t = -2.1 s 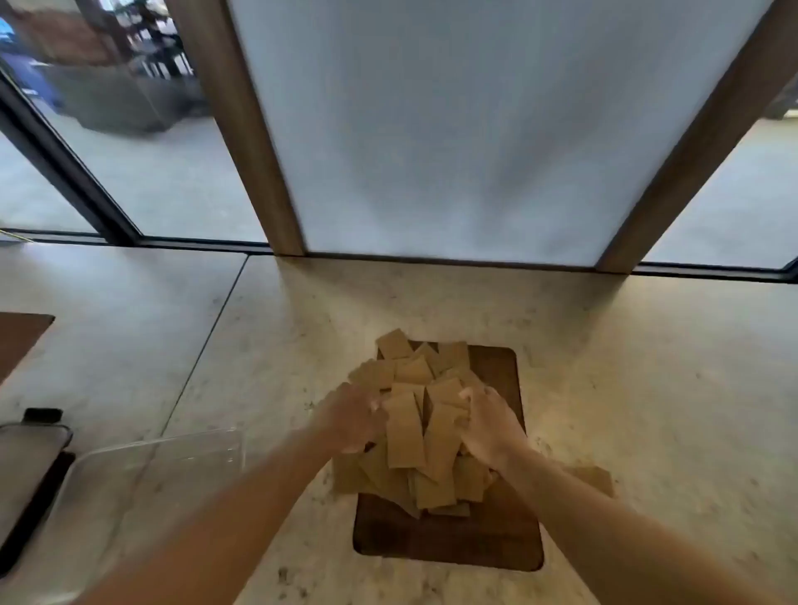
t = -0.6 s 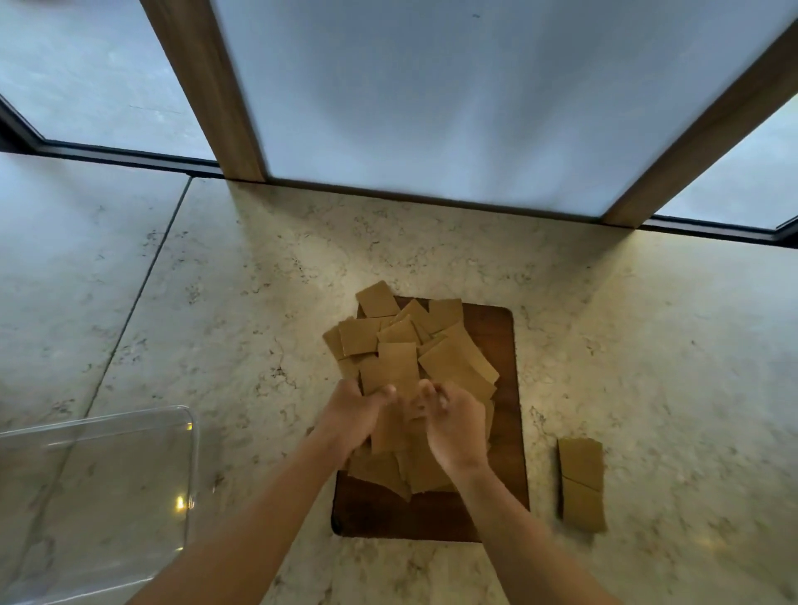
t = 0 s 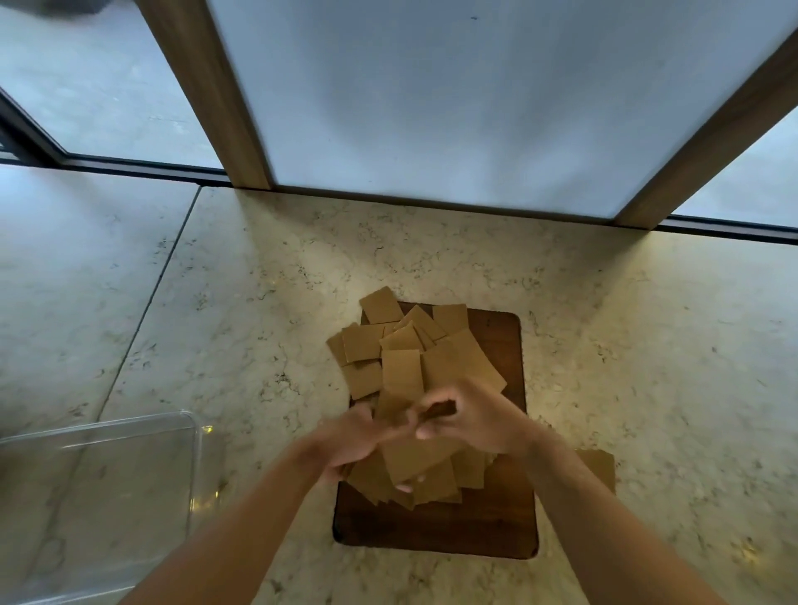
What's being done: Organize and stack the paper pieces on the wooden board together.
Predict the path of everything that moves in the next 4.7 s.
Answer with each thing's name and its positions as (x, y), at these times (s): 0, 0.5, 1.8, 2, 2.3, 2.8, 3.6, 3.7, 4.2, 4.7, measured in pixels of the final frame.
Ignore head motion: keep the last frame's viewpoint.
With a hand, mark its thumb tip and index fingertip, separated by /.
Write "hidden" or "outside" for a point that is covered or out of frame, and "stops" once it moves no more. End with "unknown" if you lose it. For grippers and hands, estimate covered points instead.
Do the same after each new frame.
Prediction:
stack of brown paper sleeves: (405, 455) (315, 418) (370, 516) (383, 541) (383, 544) (384, 502) (419, 493) (401, 495) (417, 513) (371, 493)
left hand: (418, 406)/(421, 423) (330, 383)/(325, 356) (380, 451)/(385, 457) (419, 481)/(404, 468) (416, 524)/(403, 489) (388, 470)/(382, 444) (429, 487)/(418, 457) (414, 492)/(397, 437) (437, 470)/(425, 444) (382, 449)/(379, 428)
right hand: (416, 436)/(406, 416) (410, 376)/(417, 373) (481, 460)/(505, 436) (464, 484)/(484, 451) (449, 497)/(472, 480) (465, 490)/(477, 467) (469, 487)/(472, 478) (464, 494)/(486, 451) (446, 483)/(422, 488) (457, 436)/(499, 387)

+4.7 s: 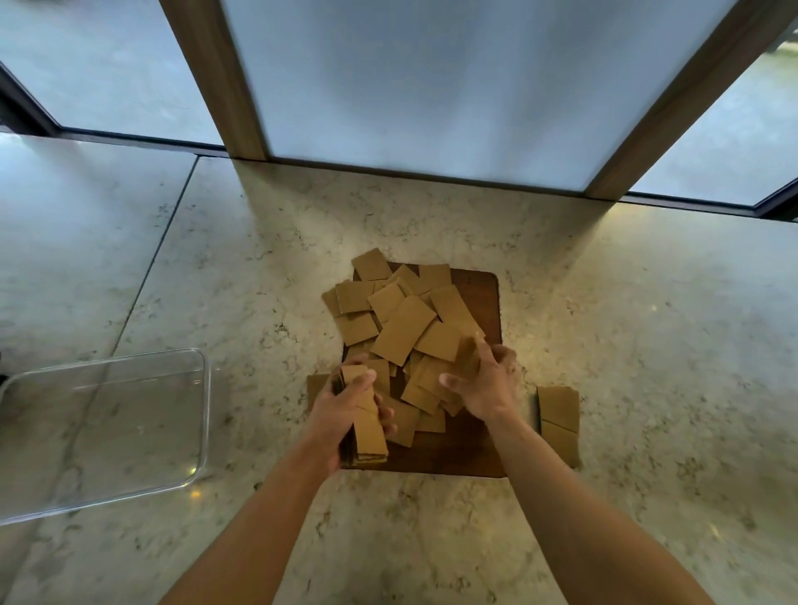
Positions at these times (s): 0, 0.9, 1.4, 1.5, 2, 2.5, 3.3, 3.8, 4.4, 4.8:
stack of brown paper sleeves: (365, 415) (339, 374) (345, 359) (349, 368) (374, 381) (350, 363) (359, 390) (340, 357) (337, 350) (366, 347)
left hand: (375, 377)/(372, 361) (355, 376)/(326, 331) (360, 320)/(346, 323) (356, 314)/(363, 329) (385, 374)/(381, 341) (348, 323)/(348, 316) (377, 364)/(386, 349) (333, 318)/(342, 320) (340, 318)/(330, 307) (368, 326)/(362, 299)
right hand: (441, 374)/(479, 333) (388, 334)/(421, 334) (422, 331)/(413, 330) (410, 351)/(396, 350) (395, 337)/(393, 334) (419, 343)/(437, 328) (387, 341)/(400, 316) (392, 321)/(412, 302) (397, 318)/(421, 302) (442, 301)/(435, 307)

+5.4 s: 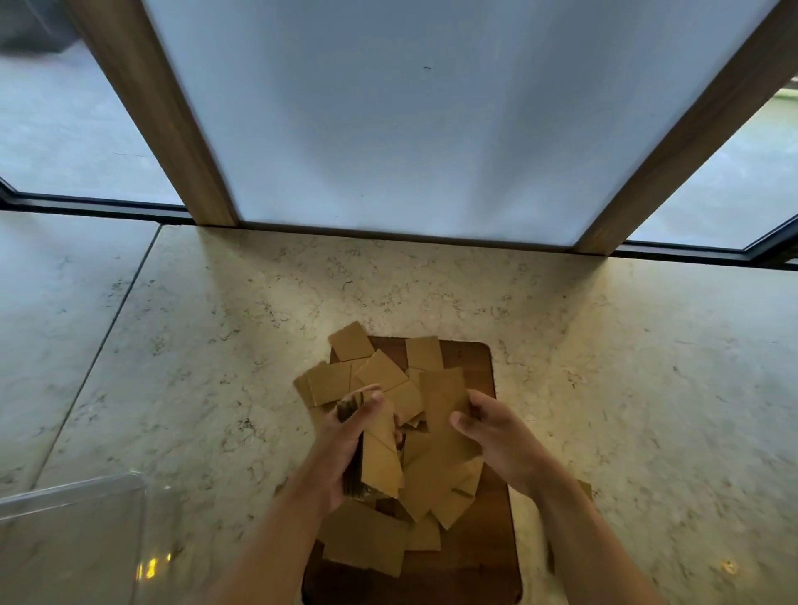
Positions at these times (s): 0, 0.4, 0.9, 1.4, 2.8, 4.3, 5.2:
stack of brown paper sleeves: (373, 447) (349, 478) (319, 428) (329, 431) (263, 433) (301, 437) (356, 496)
left hand: (388, 398)/(382, 389) (378, 443)/(395, 434) (326, 398)/(322, 376) (336, 400)/(318, 369) (267, 406)/(254, 394) (303, 411)/(286, 392) (367, 493)/(344, 442)
right hand: (449, 415)/(438, 401) (359, 446)/(354, 398) (399, 369)/(403, 365) (425, 359)/(443, 354) (349, 338)/(368, 330) (406, 369)/(407, 362) (369, 491)/(359, 493)

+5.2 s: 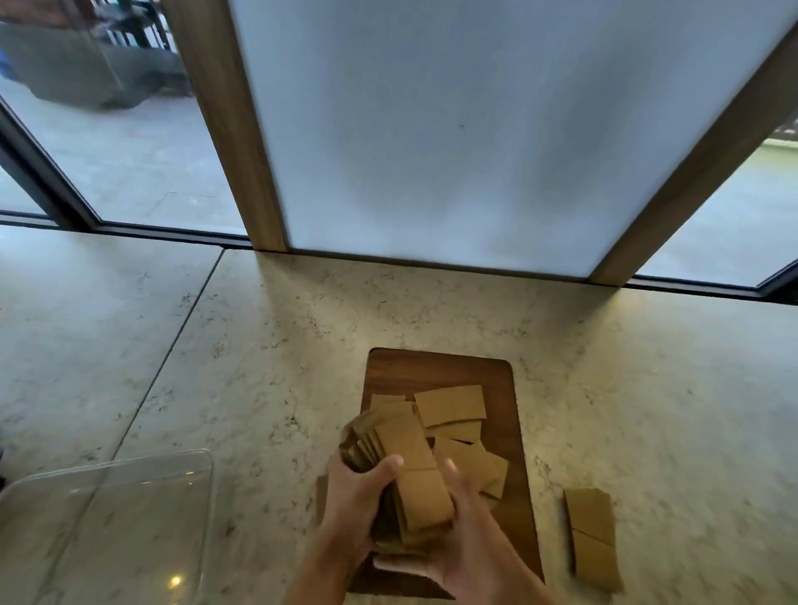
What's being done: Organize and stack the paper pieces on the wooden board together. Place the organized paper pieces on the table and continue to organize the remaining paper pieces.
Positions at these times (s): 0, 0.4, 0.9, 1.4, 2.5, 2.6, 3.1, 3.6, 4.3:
stack of brown paper sleeves: (401, 476) (388, 510) (326, 557) (329, 557) (293, 571) (295, 569) (296, 564) (451, 471) (628, 545)
left hand: (413, 471)/(388, 434) (343, 488)/(334, 432) (250, 573)/(263, 516) (288, 541)/(299, 516) (304, 533)/(293, 495) (282, 540)/(285, 502) (248, 549)/(264, 500) (361, 513)/(354, 454) (619, 510)/(574, 473)
right hand: (416, 466)/(402, 477) (393, 555)/(397, 474) (337, 557)/(354, 498) (354, 515)/(340, 514) (321, 566)/(310, 528) (323, 560)/(313, 522) (312, 578)/(304, 519) (439, 514)/(455, 453) (624, 525)/(615, 515)

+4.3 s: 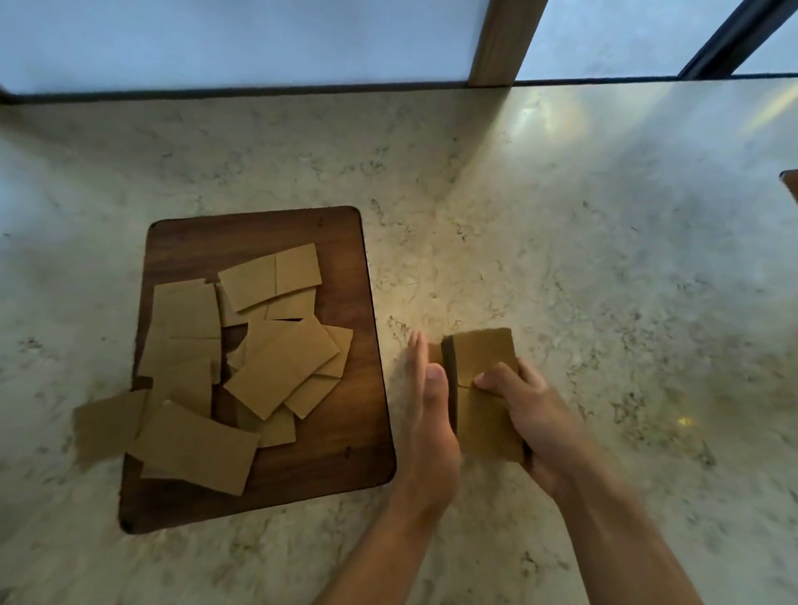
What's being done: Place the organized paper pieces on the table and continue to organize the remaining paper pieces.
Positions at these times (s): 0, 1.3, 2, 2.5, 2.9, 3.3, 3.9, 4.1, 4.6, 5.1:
stack of brown paper sleeves: (481, 393) (468, 395) (458, 397) stops
stack of brown paper sleeves: hidden hidden hidden (134, 339) (112, 359) (53, 408) (25, 396) (51, 376) outside (97, 448)
brown paper sleeve: (271, 277) (271, 277) (271, 277) (271, 274) (299, 253) (92, 403) hidden hidden hidden hidden
brown paper sleeve: (282, 367) (282, 367) (280, 372) (138, 339) (117, 359) hidden hidden hidden hidden hidden
left hand: (443, 358)/(423, 326) (348, 344)/(351, 311) (136, 405)/(162, 416) (145, 320)/(156, 301) (123, 332)/(136, 322) (29, 389)/(83, 375) (35, 351)/(17, 336) (45, 328)/(102, 346) outside (119, 431)/(101, 398)
right hand: (473, 372)/(473, 362) (479, 324)/(499, 298) (274, 375)/(300, 317) (237, 305)/(237, 296) (287, 236)/(300, 238) (156, 334)/(214, 319) (217, 267)/(220, 286) (102, 321)/(95, 341) (178, 348)/(205, 342) (138, 387)/(127, 392)

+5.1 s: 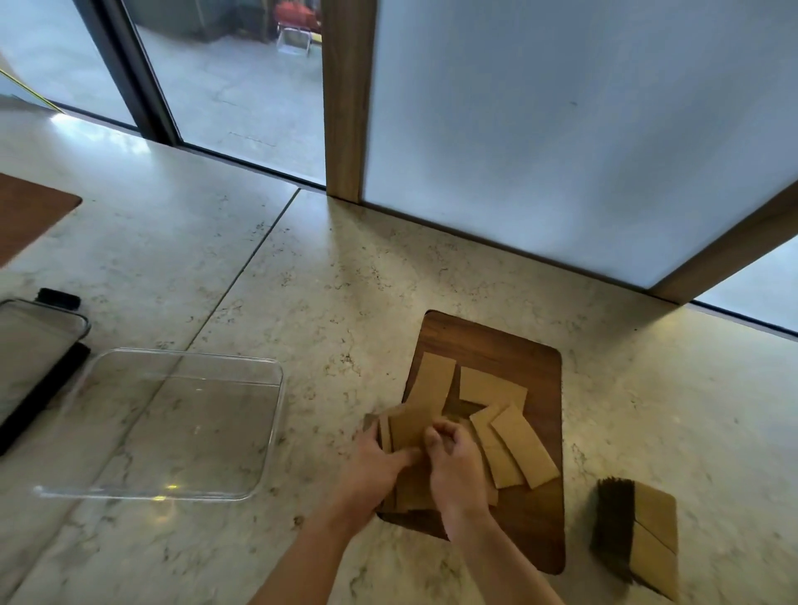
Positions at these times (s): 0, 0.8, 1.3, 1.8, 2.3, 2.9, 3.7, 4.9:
stack of brown paper sleeves: (399, 449) (346, 449) (337, 426) (333, 424) (370, 417) (405, 378) (424, 443) (434, 418)
brown paper sleeve: (391, 434) (391, 434) (391, 434) (373, 436) (378, 422) hidden hidden hidden
brown paper sleeve: (493, 389) (493, 389) (493, 389) (493, 389) (493, 389) (493, 389) (493, 389) (475, 393)
left hand: (419, 446)/(407, 418) (385, 422)/(359, 411) (346, 411)/(348, 402) (341, 407)/(353, 403) (385, 404)/(371, 392) (422, 369)/(416, 362) (445, 420)/(438, 423) (461, 382)/(447, 397)
right hand: (435, 422)/(429, 422) (430, 425)/(424, 427) (421, 411)/(420, 421) (377, 415)/(370, 414) (404, 404)/(391, 413) (441, 364)/(437, 368) (495, 445)/(514, 435) (480, 393)/(478, 387)

